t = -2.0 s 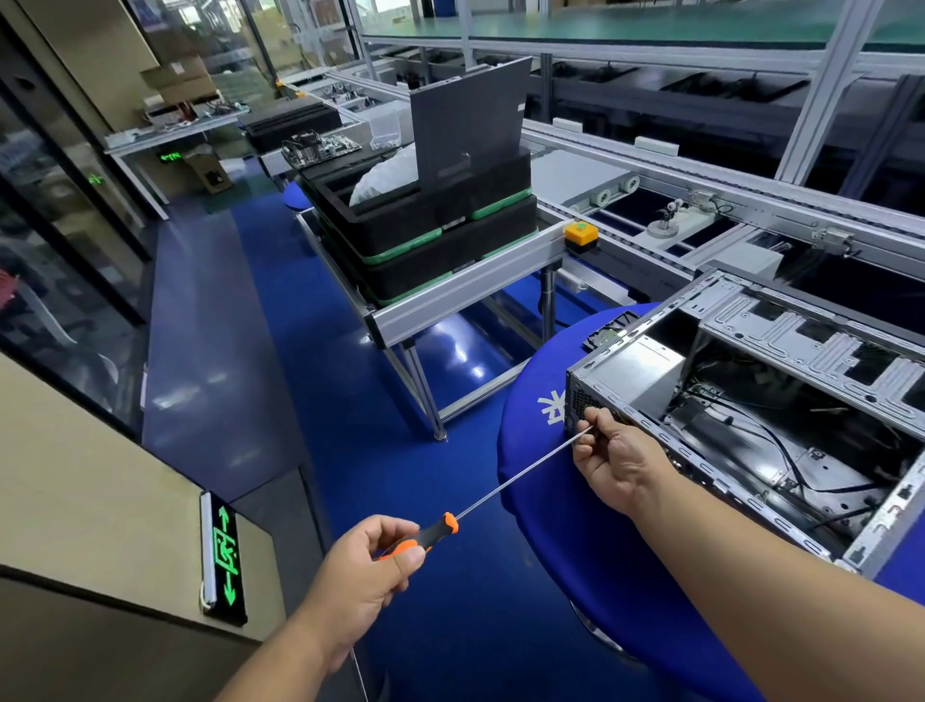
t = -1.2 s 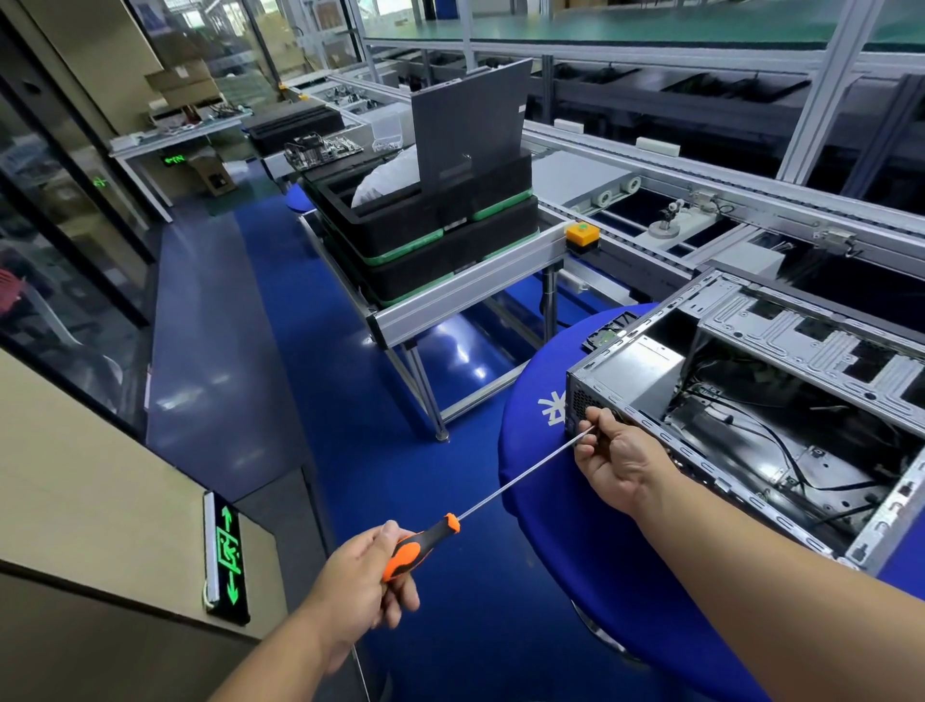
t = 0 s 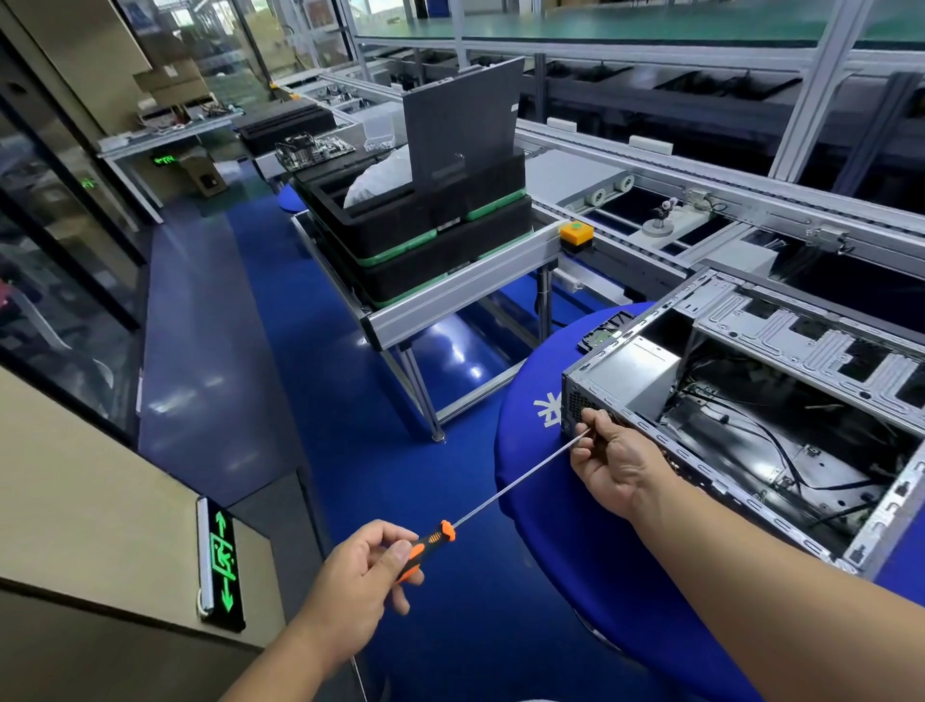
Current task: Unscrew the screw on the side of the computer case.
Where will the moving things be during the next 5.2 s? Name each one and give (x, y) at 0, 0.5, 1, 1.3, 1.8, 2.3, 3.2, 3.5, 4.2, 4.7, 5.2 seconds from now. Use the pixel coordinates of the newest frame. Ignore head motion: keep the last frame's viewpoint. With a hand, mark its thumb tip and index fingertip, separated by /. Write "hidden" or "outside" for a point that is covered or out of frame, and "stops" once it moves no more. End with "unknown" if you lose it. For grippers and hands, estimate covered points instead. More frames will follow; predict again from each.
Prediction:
left hand: (401, 542)/(416, 549) (383, 520)/(412, 551) (394, 521)/(418, 550) (419, 569)/(414, 526) (401, 538)/(416, 542) (407, 522)/(417, 552) (390, 522)/(413, 550) (419, 543)/(416, 542) (399, 540)/(411, 543) (385, 516)/(413, 542) (408, 543)/(415, 536)

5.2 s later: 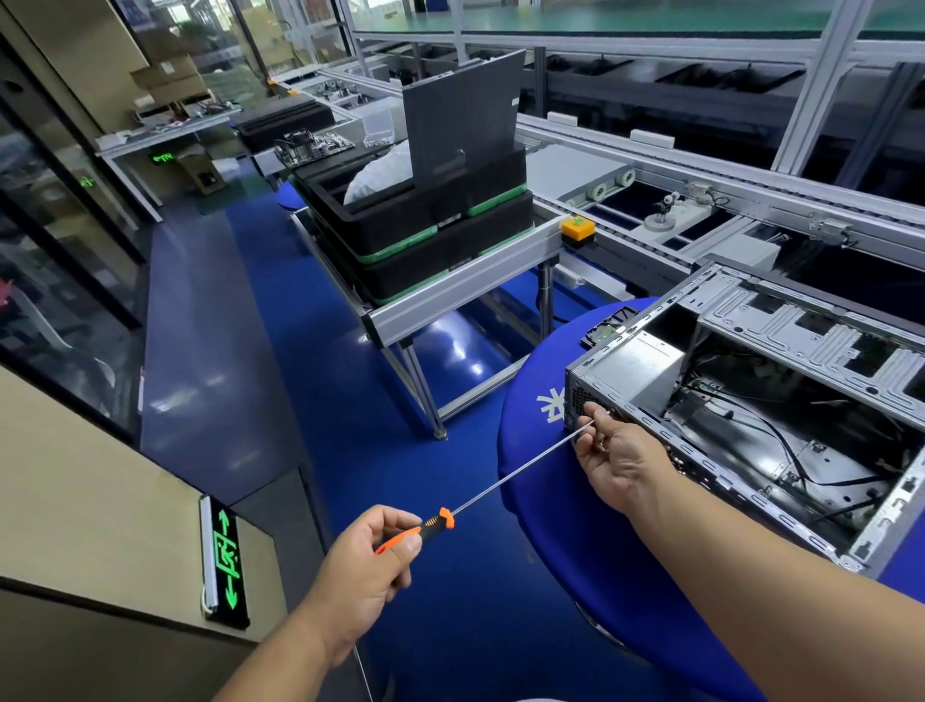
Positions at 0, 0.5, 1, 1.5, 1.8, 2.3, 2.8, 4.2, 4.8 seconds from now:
orange and black screwdriver: (461, 508) (462, 511) (458, 512) (432, 516) (434, 517) (432, 515) (448, 525) (458, 511) (462, 524)
left hand: (413, 541)/(420, 534) (397, 507)/(426, 537) (395, 510)/(420, 539) (367, 508)/(393, 537) (371, 516)/(397, 543) (369, 522)/(394, 542) (387, 528)/(412, 547) (423, 531)/(431, 527) (416, 530)/(433, 549)
right hand: (593, 413)/(580, 407) (605, 418)/(587, 409) (600, 412)/(593, 408) (600, 448)/(598, 449) (604, 452)/(590, 445) (579, 475)/(565, 443) (551, 441)/(557, 448) (549, 436)/(559, 444) (546, 438)/(541, 450)

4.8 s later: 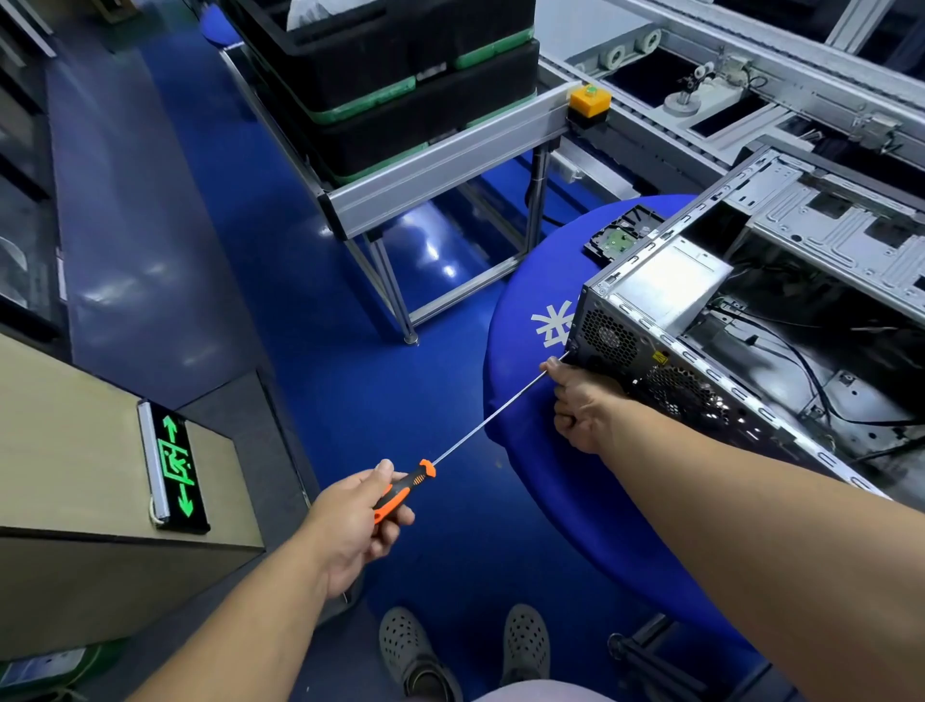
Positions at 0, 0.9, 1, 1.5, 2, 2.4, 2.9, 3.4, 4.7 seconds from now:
left hand: (389, 463)/(409, 483) (385, 490)/(395, 489) (379, 481)/(394, 493) (382, 482)/(406, 494) (396, 503)/(396, 480) (382, 483)/(403, 498) (399, 512)/(396, 490) (380, 499)/(389, 491) (385, 504)/(390, 490)

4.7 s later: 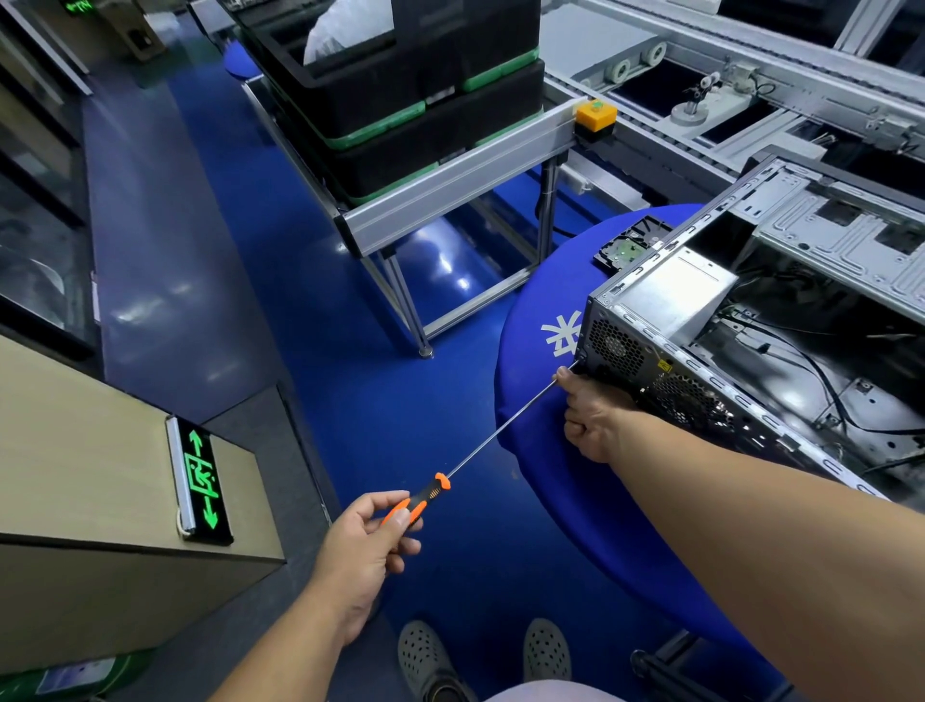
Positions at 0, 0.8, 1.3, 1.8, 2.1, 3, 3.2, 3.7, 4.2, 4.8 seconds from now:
left hand: (401, 514)/(406, 500) (414, 527)/(408, 494) (398, 504)/(415, 503) (403, 498)/(409, 506) (405, 513)/(408, 508) (410, 519)/(402, 499) (399, 509)/(402, 498) (383, 488)/(416, 529) (405, 494)/(409, 491) (395, 502)/(406, 501)

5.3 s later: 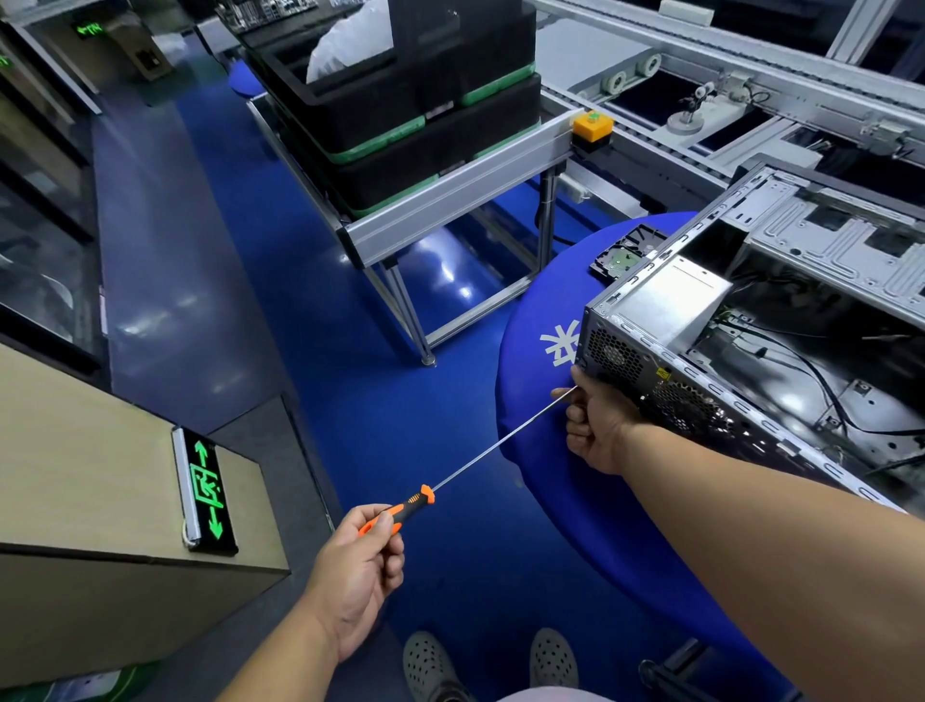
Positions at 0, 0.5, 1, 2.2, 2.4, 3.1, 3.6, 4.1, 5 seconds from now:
orange and black screwdriver: (442, 483) (432, 496) (436, 486) (479, 505) (482, 500) stops
left hand: (390, 517)/(402, 516) (376, 531)/(389, 529) (380, 523)/(392, 522) (425, 540)/(432, 542) (426, 533)/(435, 537) (427, 532)/(425, 517) (414, 504)/(435, 533) (437, 526)/(435, 528) (403, 499)/(427, 529)
right hand: (569, 371)/(556, 397) (579, 391)/(565, 399) (603, 445)/(592, 425) (590, 428)/(585, 438) (591, 427)/(586, 437) (588, 420)/(582, 430) stops

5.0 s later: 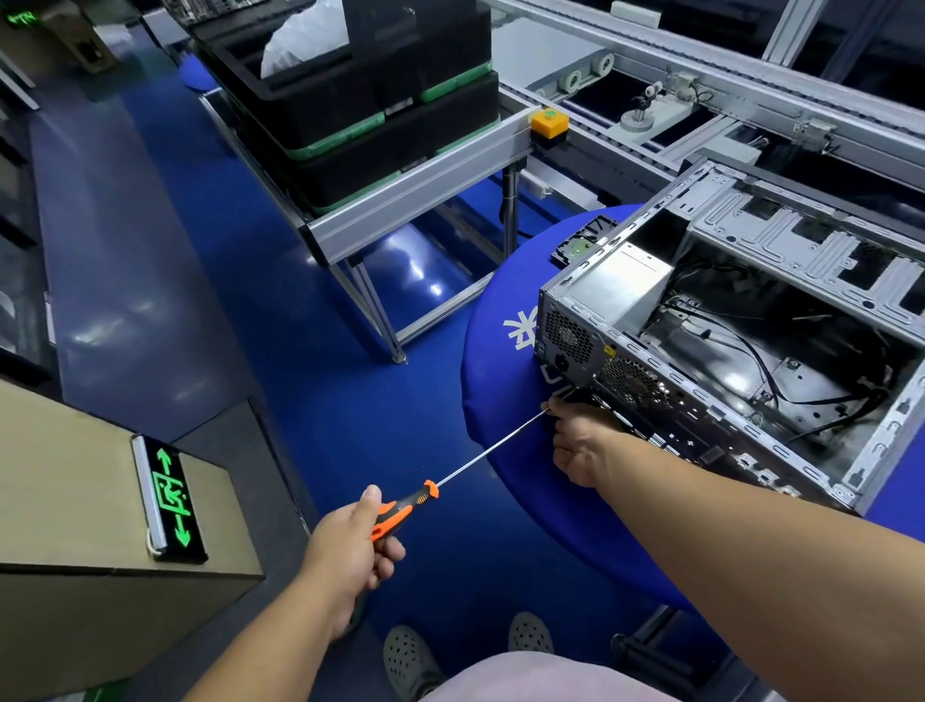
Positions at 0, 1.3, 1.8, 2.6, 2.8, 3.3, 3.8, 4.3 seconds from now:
left hand: (371, 487)/(396, 514) (377, 501)/(398, 523) (400, 530)/(398, 511) (410, 521)/(402, 499) (400, 532)/(400, 500) (380, 496)/(395, 502) (413, 506)/(408, 511) (400, 511)/(403, 494)

